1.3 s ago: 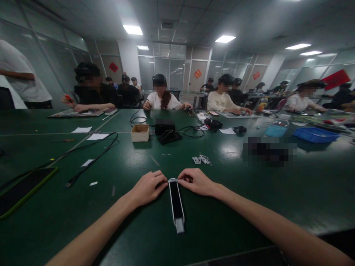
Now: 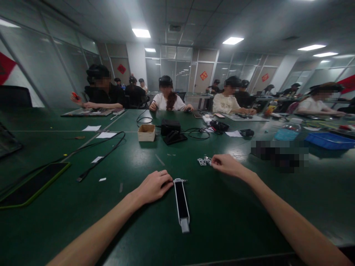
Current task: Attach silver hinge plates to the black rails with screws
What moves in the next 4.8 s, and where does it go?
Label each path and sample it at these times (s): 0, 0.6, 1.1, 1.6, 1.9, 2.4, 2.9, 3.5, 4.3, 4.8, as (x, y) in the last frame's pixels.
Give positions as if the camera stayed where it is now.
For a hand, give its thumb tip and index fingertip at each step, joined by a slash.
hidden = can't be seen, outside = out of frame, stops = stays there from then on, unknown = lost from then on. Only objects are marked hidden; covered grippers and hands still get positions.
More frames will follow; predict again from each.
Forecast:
right hand: (212, 165)/(212, 167) (189, 181)/(186, 181) (188, 183)/(187, 183) (189, 183)/(185, 181) (188, 184)/(185, 182) (186, 183)/(185, 182) (184, 185)/(182, 181) stops

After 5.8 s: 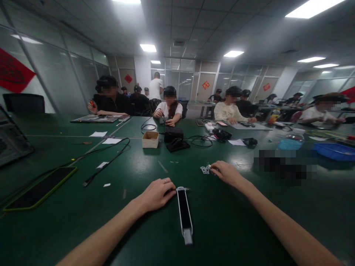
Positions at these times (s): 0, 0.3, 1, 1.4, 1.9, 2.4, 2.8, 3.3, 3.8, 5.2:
right hand: (212, 169)/(211, 170) (213, 167)/(213, 169) (193, 191)/(189, 189) (191, 191)/(188, 190) (191, 192)/(187, 188) (189, 193)/(186, 187) (189, 192)/(187, 190) (189, 192)/(187, 188) (189, 193)/(187, 189) (215, 165)/(211, 163)

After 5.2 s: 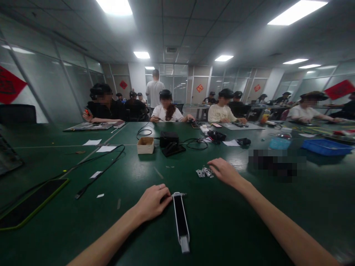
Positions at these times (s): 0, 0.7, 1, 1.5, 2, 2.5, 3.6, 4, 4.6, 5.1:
left hand: (170, 198)/(169, 199) (171, 196)/(171, 195) (170, 195)/(171, 190) (174, 199)/(176, 199) (162, 194)/(163, 195) (164, 198)/(164, 198) (171, 198)/(170, 196) stops
right hand: (210, 167)/(207, 166) (215, 175)/(215, 177) (212, 170)/(211, 169) (182, 199)/(180, 205) (186, 191)/(184, 192) (186, 194)/(184, 194) (186, 194)/(183, 194) (194, 181)/(193, 179) (204, 175)/(202, 174) (204, 173)/(202, 174)

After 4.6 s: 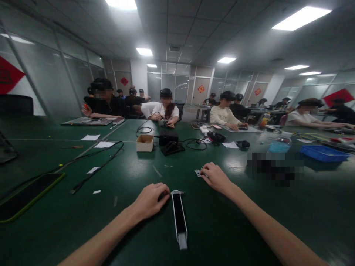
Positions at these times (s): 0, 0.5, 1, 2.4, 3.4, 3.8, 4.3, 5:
left hand: (167, 196)/(169, 195) (167, 196)/(169, 195) (167, 196)/(169, 195) (169, 193)/(169, 188) (166, 190)/(168, 190) (165, 196)/(167, 194) stops
right hand: (202, 175)/(200, 175) (203, 174)/(200, 174) (212, 169)/(209, 168) (206, 170)/(207, 171) (181, 193)/(179, 191) (187, 194)/(185, 192) (185, 194)/(184, 193) (186, 195)/(184, 195)

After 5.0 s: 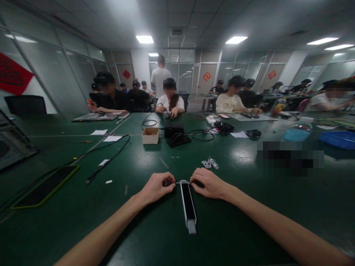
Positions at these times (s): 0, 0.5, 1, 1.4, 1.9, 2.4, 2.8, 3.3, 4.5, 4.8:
left hand: (174, 185)/(175, 184) (176, 185)/(176, 185) (177, 186)/(177, 183) (177, 185)/(177, 184) (176, 186)/(177, 183) (171, 187)/(178, 178) (183, 189)/(183, 182) (183, 184)/(184, 184) (172, 184)/(176, 182) (173, 186)/(176, 184)
right hand: (193, 184)/(191, 185) (192, 184)/(190, 185) (193, 181)/(192, 181) (218, 160)/(214, 158) (218, 160)/(218, 161) (214, 157)/(213, 159) (187, 179)/(186, 183) (187, 184)/(186, 187) (194, 181)/(193, 181) (193, 185)/(193, 185)

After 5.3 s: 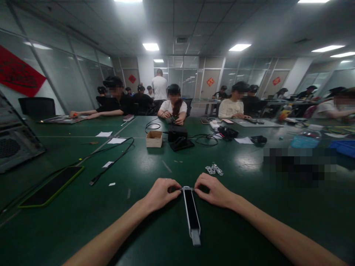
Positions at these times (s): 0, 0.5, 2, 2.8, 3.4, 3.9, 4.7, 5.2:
left hand: (179, 192)/(182, 191) (176, 191)/(181, 186) (174, 185)/(179, 176) (185, 190)/(187, 188) (176, 192)/(178, 189) stops
right hand: (196, 190)/(195, 192) (216, 168)/(216, 168) (217, 166)/(216, 167) (191, 187)/(190, 190) (197, 191)/(197, 192) (196, 190)/(196, 191) (220, 160)/(219, 162) (222, 162)/(218, 161)

